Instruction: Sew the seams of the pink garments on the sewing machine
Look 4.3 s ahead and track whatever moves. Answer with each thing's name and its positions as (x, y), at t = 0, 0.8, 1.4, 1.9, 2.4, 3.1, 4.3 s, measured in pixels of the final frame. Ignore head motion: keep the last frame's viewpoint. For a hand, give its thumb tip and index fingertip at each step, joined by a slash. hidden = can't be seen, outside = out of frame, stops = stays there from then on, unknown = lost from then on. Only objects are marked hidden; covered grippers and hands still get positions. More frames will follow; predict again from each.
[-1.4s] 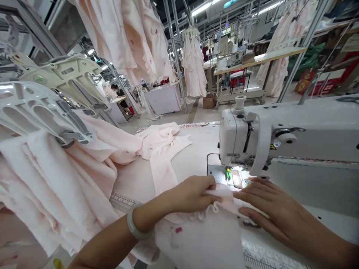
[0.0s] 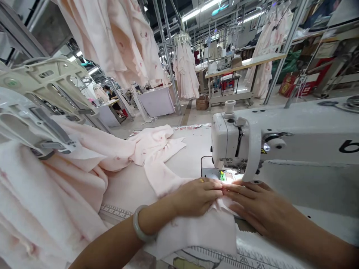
small pink ruffled fabric piece: (194, 224) (195, 223) (197, 221) (191, 211) (191, 210) (190, 203) (209, 233)
left hand: (217, 199)/(227, 197) (215, 195)/(225, 191) (218, 198)/(223, 198) (213, 187)/(222, 188) (216, 188)/(222, 187) (212, 182)/(221, 182) (219, 233)/(212, 200)
right hand: (234, 203)/(223, 196) (236, 200)/(223, 195) (245, 200)/(229, 201) (247, 193)/(227, 192) (235, 202)/(222, 190) (236, 197)/(227, 188) (234, 207)/(227, 200)

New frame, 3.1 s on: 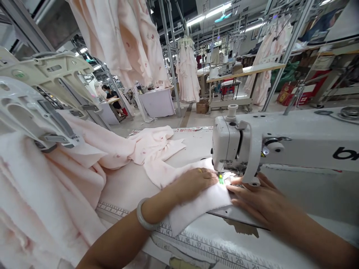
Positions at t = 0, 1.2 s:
small pink ruffled fabric piece: (188, 203) (206, 234)
left hand: (210, 184)/(219, 184) (216, 234)/(210, 201)
right hand: (234, 199)/(225, 190) (231, 209)/(225, 201)

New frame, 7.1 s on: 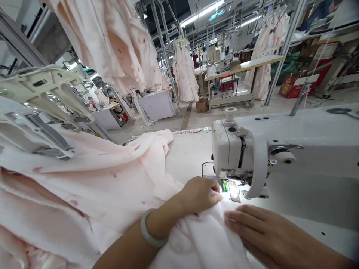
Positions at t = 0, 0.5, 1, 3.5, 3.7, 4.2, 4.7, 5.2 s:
small pink ruffled fabric piece: hidden hidden hidden hidden outside (236, 266) (232, 262) (234, 267)
large pink garment panel: (135, 187) (137, 188) (137, 192) (138, 193) (138, 192) (139, 196) (135, 196) (136, 195)
left hand: (221, 196)/(220, 197) (219, 196)/(218, 196) (218, 194)/(217, 192) (230, 218)/(231, 218) (231, 213)/(232, 210) (205, 204)/(210, 207) (217, 212)/(226, 207) (220, 220)/(232, 214)
right hand: (247, 228)/(228, 226) (241, 224)/(224, 208) (240, 222)/(224, 206) (257, 267)/outside (255, 256)/(237, 255) (262, 259)/(240, 258) (246, 243)/(231, 225) (261, 247)/(238, 243)

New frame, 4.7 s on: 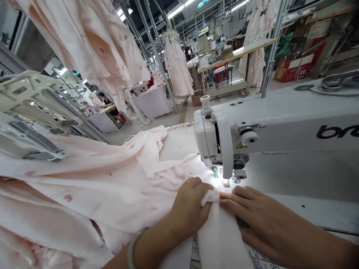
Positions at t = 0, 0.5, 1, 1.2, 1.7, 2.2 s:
small pink ruffled fabric piece: (220, 239) (221, 243) (223, 248) (220, 245) (218, 233) (225, 251)
large pink garment panel: (129, 191) (129, 190) (130, 190) (131, 187) (134, 183) (134, 183)
left hand: (207, 197)/(215, 192) (210, 204)/(221, 197) (216, 212)/(223, 213) (219, 214)/(224, 209) (213, 183)/(212, 187) (218, 201)/(223, 204)
right hand: (233, 222)/(219, 207) (244, 223)/(225, 222) (240, 224)/(234, 232) (241, 221)/(231, 229) (241, 211)/(220, 209) (236, 220)/(220, 218)

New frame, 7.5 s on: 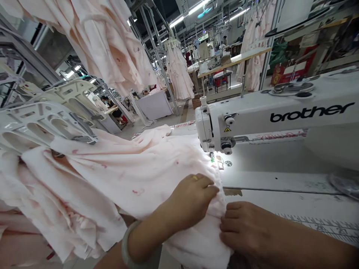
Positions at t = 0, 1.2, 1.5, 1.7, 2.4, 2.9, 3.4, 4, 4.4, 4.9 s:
small pink ruffled fabric piece: hidden hidden hidden hidden hidden hidden (208, 218) (203, 207) (208, 204) (203, 199)
large pink garment panel: (157, 172) (156, 166) (155, 165) (157, 163) (156, 162) (157, 162) (157, 160) (156, 156) (154, 154) (155, 153)
left hand: (208, 193)/(215, 195) (212, 174)/(216, 169) (210, 176)/(216, 168) (209, 176)/(216, 174) (216, 180)/(215, 184) (215, 175)/(218, 168) (212, 178)/(218, 171) (210, 169)/(212, 169) (209, 177)/(209, 177) (212, 162)/(203, 171)

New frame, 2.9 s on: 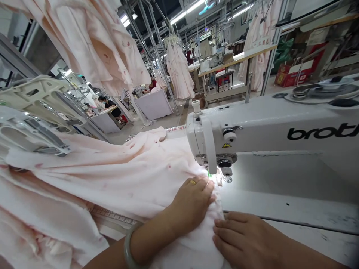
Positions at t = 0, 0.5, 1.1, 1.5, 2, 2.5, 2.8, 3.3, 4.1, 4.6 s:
small pink ruffled fabric piece: hidden (199, 253) (195, 235) (200, 233) (194, 228) (203, 232) (204, 233) (204, 233) (196, 217) (202, 214)
large pink garment panel: (143, 176) (145, 171) (144, 167) (141, 165) (142, 164) (143, 166) (143, 167) (143, 167) (141, 163) (141, 164)
left hand: (211, 193)/(214, 184) (207, 196)/(215, 187) (205, 185)/(207, 184) (203, 196)/(203, 196) (207, 180)/(195, 191) (209, 195)/(208, 198) (209, 198)/(212, 198) (208, 200)/(213, 199) (210, 181)/(206, 185) (206, 185)/(211, 185)
right hand: (223, 235)/(217, 247) (217, 208)/(214, 219) (215, 190)/(214, 201) (218, 187)/(217, 195) (219, 197)/(212, 199) (221, 202)/(221, 211) (222, 202)/(225, 213) (222, 196)/(211, 194) (220, 188)/(212, 188) (220, 188)/(215, 192)

